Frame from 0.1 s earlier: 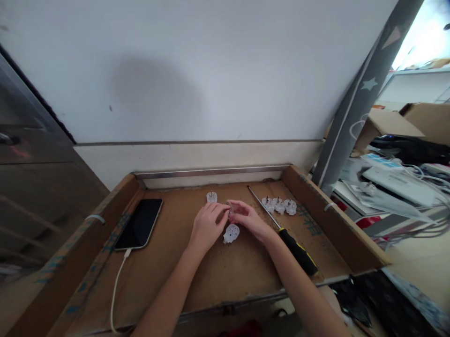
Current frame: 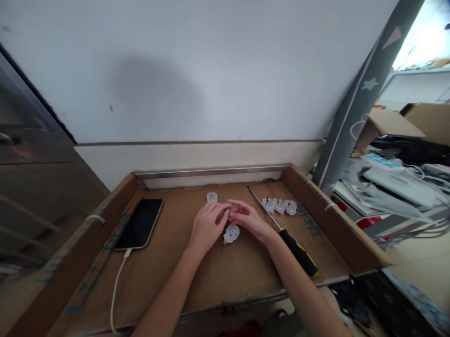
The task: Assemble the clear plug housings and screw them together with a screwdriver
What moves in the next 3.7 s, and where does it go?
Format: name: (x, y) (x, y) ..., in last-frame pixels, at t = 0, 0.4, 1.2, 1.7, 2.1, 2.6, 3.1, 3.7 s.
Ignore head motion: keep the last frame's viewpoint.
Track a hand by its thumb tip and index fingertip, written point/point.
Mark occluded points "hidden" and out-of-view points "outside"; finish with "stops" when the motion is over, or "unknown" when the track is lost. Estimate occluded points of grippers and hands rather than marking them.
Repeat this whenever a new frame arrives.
clear plug housing half with pins: (230, 212) (232, 209) (246, 203) (246, 197) (241, 202) (225, 210) (226, 208) (228, 207)
whitish round plug housing cover: (231, 233) (231, 233) (234, 228) (232, 228) (227, 215) (222, 210) (224, 208) (227, 206)
left hand: (226, 212)/(229, 207) (225, 210)/(225, 203) (232, 230)/(235, 227) (242, 240)/(233, 217) (232, 227)/(228, 206) (225, 220)/(225, 201) (225, 220)/(225, 199) (229, 217)/(225, 198)
right hand: (233, 208)/(227, 204) (236, 205)/(229, 203) (250, 196)/(240, 197) (252, 194)/(243, 195) (244, 197)/(239, 197) (229, 211)/(228, 205) (229, 211)/(229, 204) (231, 208)/(231, 200)

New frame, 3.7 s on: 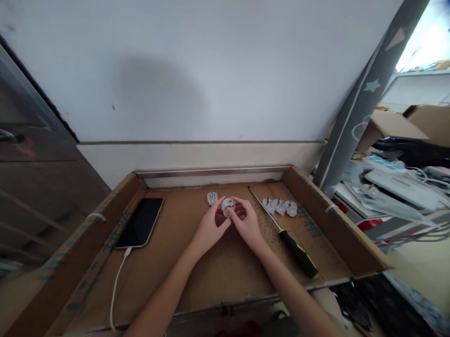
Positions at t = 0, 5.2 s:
clear plug housing half with pins: (229, 207) (200, 195)
whitish round plug housing cover: (228, 206) (200, 195)
left hand: (230, 218)/(226, 198) (198, 197)/(194, 189)
right hand: (231, 208)/(232, 200) (278, 285)/(278, 258)

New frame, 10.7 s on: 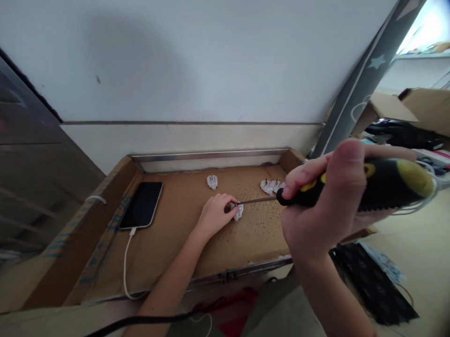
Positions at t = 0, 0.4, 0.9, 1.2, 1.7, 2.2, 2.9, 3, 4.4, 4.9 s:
black and yellow screwdriver: (309, 192) (309, 189) (306, 191) (305, 188) (303, 179) (298, 174) (258, 157) (243, 161) (256, 149) (246, 145)
right hand: (355, 141)/(347, 159) (352, 137)/(348, 163) (347, 139)/(334, 164) (342, 140)/(334, 162) (343, 131)/(341, 152) (335, 118)/(330, 145) (292, 102)/(259, 110) (260, 110)/(237, 109) (245, 128)/(249, 112) (224, 134)/(225, 114)

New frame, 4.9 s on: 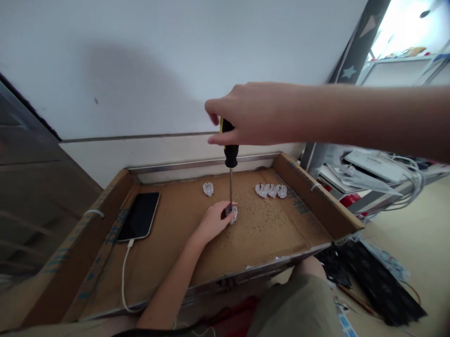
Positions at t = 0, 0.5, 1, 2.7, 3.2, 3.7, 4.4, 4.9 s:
black and yellow screwdriver: (231, 156) (237, 160) (242, 163) hidden (233, 146) (245, 151) (246, 150) (246, 145)

